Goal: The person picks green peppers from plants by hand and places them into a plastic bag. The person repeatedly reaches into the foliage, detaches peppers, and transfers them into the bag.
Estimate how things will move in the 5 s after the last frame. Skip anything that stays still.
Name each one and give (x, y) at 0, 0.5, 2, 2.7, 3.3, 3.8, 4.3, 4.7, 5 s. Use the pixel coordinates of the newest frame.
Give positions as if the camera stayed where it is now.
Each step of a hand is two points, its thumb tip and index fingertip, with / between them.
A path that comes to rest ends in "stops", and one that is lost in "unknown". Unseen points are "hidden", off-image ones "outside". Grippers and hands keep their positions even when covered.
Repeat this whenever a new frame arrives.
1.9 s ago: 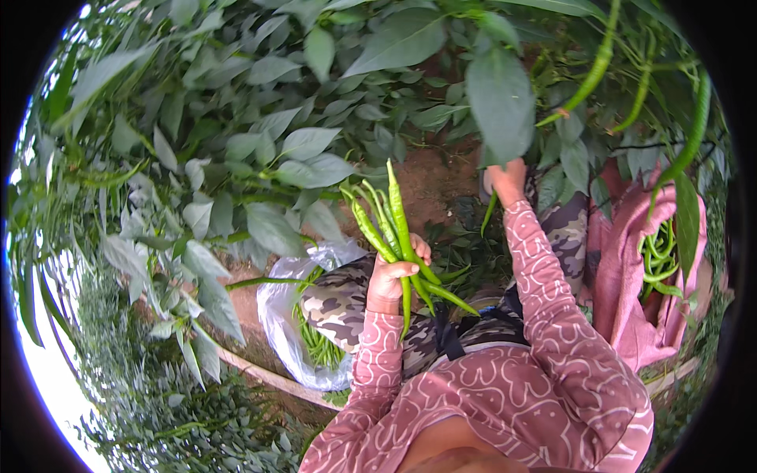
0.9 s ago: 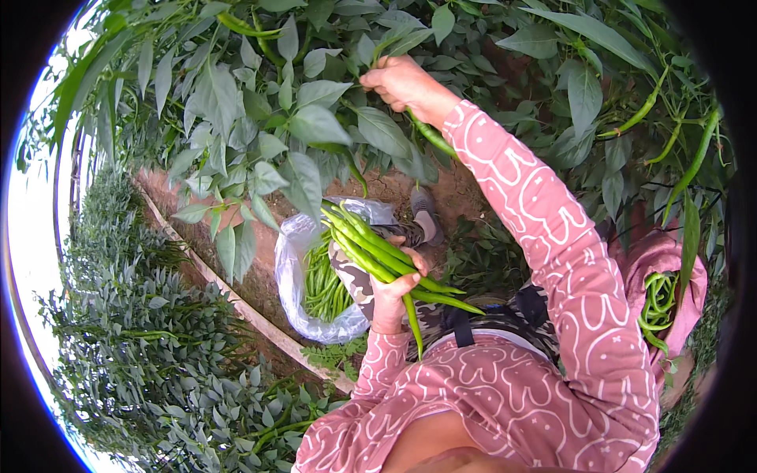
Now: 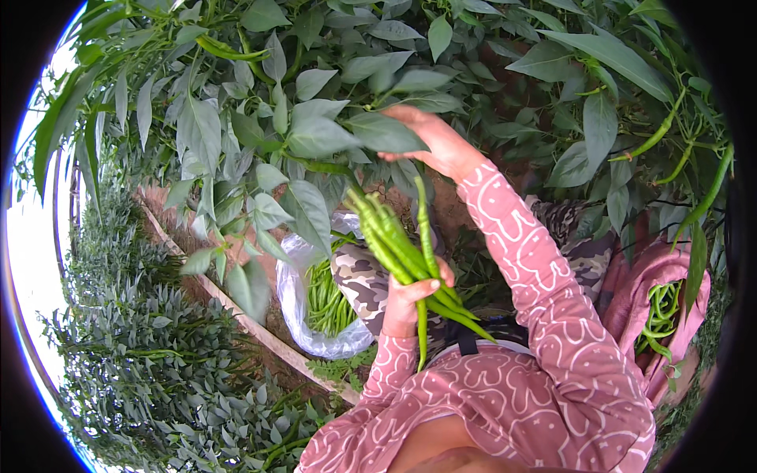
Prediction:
bunch of long green peppers: (409, 263) (386, 267) (419, 286) (314, 335) hidden hidden hidden hidden hidden
clear plastic bag of green peppers: (323, 291) (323, 291) (323, 291) (341, 283) (354, 307) (350, 278) (370, 269) stops
left hand: (435, 283)/(430, 255) (416, 281)/(413, 262) (452, 316)/(443, 277) (328, 307)/(324, 303) (368, 257)/(366, 259) (409, 249)/(404, 250) (361, 257)/(355, 258) (326, 292)/(306, 285) (340, 317)/(340, 316)
right hand: (383, 134)/(376, 137) (409, 141)/(416, 129) (464, 117)/(458, 110) (392, 245)/(402, 231) (365, 232)/(372, 221) (409, 178)/(413, 169) (410, 194)/(408, 186) (421, 187)/(415, 181) (407, 179)/(400, 171)

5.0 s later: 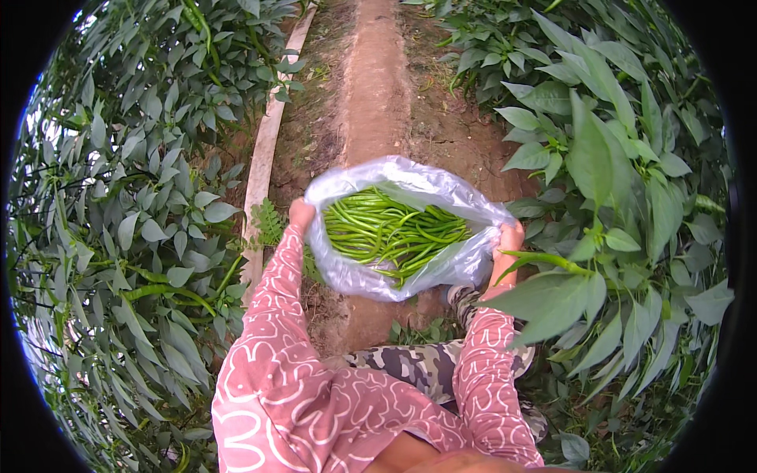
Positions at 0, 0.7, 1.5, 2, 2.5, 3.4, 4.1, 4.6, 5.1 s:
clear plastic bag of green peppers: (396, 228) (392, 206) (384, 208) (431, 202) stops
left hand: (312, 205)/(312, 203) (341, 141)/(345, 122) (399, 144)/(398, 143) (484, 292)/(484, 286) (661, 286)/(670, 274) (649, 181)/(646, 149) (653, 181)/(646, 148) (655, 179)/(648, 149) (656, 187)/(651, 153)
right hand: (500, 225)/(504, 213) (492, 222)/(490, 217) (484, 249)/(482, 245) (506, 273)/(503, 261) (596, 310)/(596, 304) (628, 223)/(628, 215) (629, 250)/(624, 249) (619, 245)/(614, 243) (707, 290)/(699, 289)

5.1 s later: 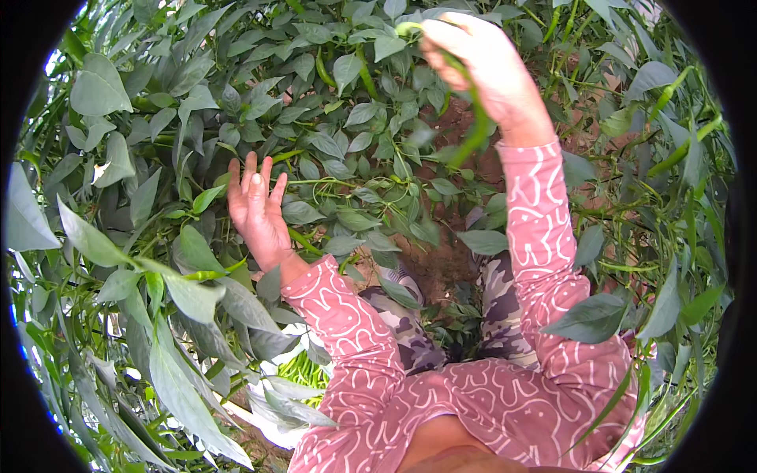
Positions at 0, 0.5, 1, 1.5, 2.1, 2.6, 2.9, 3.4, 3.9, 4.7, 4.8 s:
bunch of long green peppers: (475, 106) (235, 201) (226, 202) (227, 195) (226, 199) (219, 206) (218, 210) (220, 209) (220, 208) (228, 211) (226, 211)
left hand: (259, 182)/(237, 161) (271, 182)/(265, 162) (262, 184)/(256, 165) (266, 180)/(258, 161) (258, 181)/(234, 162) (256, 188)/(228, 168) stops
right hand: (422, 35)/(423, 53) (369, 162)/(368, 149) (378, 126)/(378, 127) (386, 127)/(385, 135) (501, 274)/(497, 272) (460, 206)/(462, 206) (419, 118)/(419, 120) (404, 115)/(403, 117) (413, 130)/(408, 127) (416, 166)/(417, 167) (416, 192)/(418, 192)

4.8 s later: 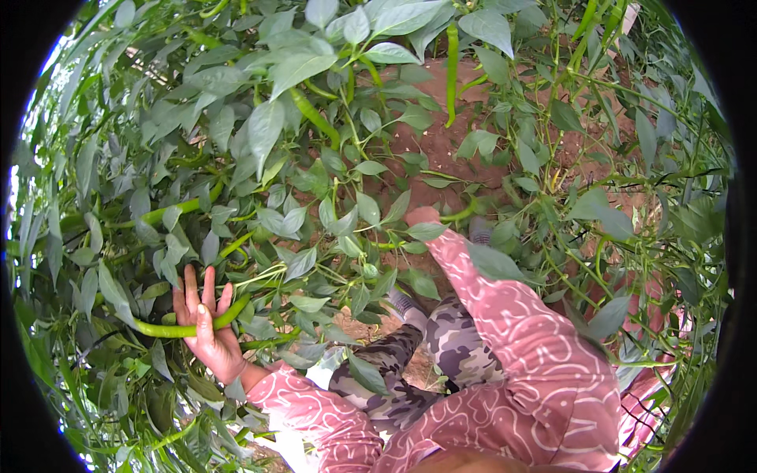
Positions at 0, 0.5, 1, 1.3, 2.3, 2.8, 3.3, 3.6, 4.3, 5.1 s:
bunch of long green peppers: (180, 331) (261, 329) (357, 317) (326, 323) (337, 296) (395, 315) (409, 336) (407, 336) (304, 408) (312, 417)
leafy pepper branch: (450, 215) (466, 232) (393, 323) (380, 354) (383, 314) (419, 309) (409, 310) (403, 311) (386, 312) (386, 312)
curved green pepper: hidden hidden (394, 385) (385, 336) (435, 356) (432, 354) (430, 352) (431, 343) hidden hidden
left hand: (201, 305)/(178, 278) (225, 294)/(219, 269) (387, 341)/(400, 331) (354, 336)/(368, 307) (358, 299)/(357, 297) (405, 324)/(400, 321) (420, 341)/(422, 334) (417, 340)/(419, 336) (311, 394)/(313, 393) (320, 404)/(324, 405)
right hand: (409, 220)/(412, 218) (461, 210)/(465, 217) (336, 262)/(354, 261) (393, 306)/(398, 285) (416, 344)/(410, 334) (438, 275)/(440, 270) (411, 280)/(412, 283) (479, 285)/(475, 280) (468, 327)/(462, 308) (261, 305)/(268, 305)

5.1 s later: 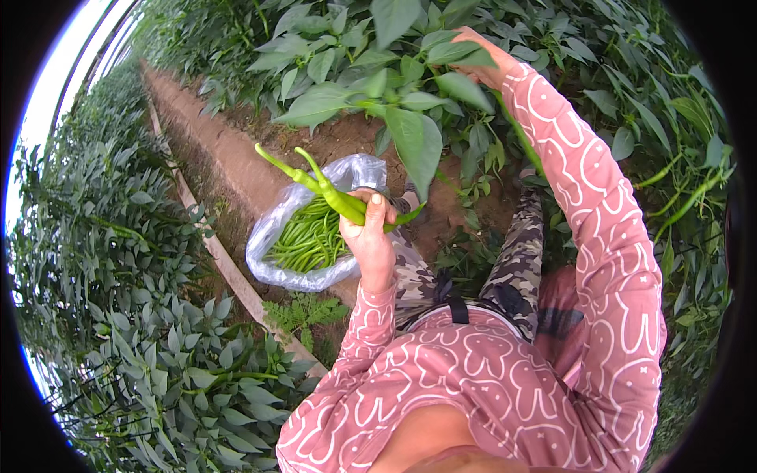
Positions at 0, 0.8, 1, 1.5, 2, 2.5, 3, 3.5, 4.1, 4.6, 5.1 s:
bunch of long green peppers: (345, 205) (367, 140) (362, 123) (377, 62) (403, 61) (399, 48) (377, 60) (438, 162) (400, 195) (425, 194) (392, 112)
left hand: (377, 195)/(374, 201) (402, 132)/(387, 123) (393, 111)/(380, 111) (413, 65)/(398, 55) (438, 73)/(424, 59) (434, 62)/(421, 51) (412, 75)/(400, 65) (468, 177)/(456, 150) (441, 217)/(429, 197) (457, 208)/(429, 171) (428, 130)/(397, 81)
right hand: (431, 49)/(432, 58) (423, 88)/(427, 84) (439, 78)/(435, 84) (450, 66)/(447, 53) (427, 70)/(423, 70) (439, 70)/(439, 69) (468, 74)/(449, 64) (457, 109)/(453, 108) (461, 103)/(458, 101) (451, 130)/(439, 127) (463, 98)/(463, 98)

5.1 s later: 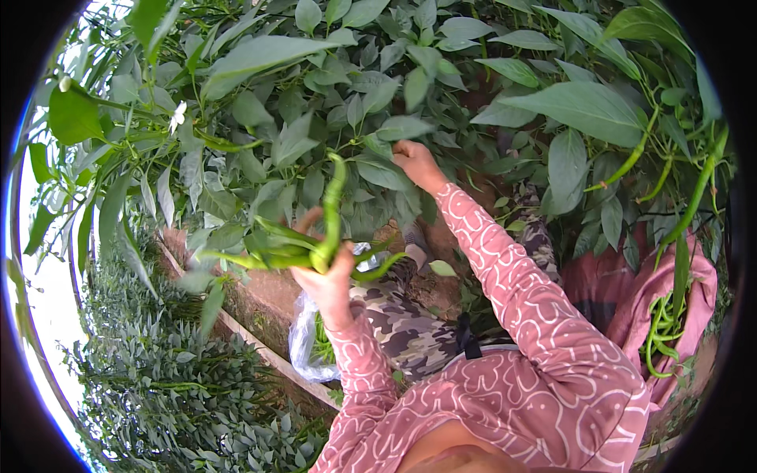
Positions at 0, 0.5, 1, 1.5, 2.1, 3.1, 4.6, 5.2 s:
clear plastic bag of green peppers: (319, 337) (319, 337) (319, 337) (319, 337) (319, 337) (350, 304) (367, 301) (348, 307)
bunch of long green peppers: (313, 251) (283, 238) (288, 247) (297, 359) (312, 387) (336, 334) hidden hidden
left hand: (351, 247)/(304, 217) (305, 229)/(252, 201) (318, 246)/(270, 214) (317, 381)/(312, 339) (319, 378)/(307, 373) (344, 310)/(341, 309) (355, 257)/(354, 255) (316, 276)/(305, 273)
right hand: (392, 157)/(393, 155) (432, 162)/(434, 161) (388, 142)/(383, 143) (482, 269)/(482, 261) (348, 396)/(325, 372) (356, 228)/(351, 222) (397, 215)/(398, 209) (350, 256)/(358, 237)

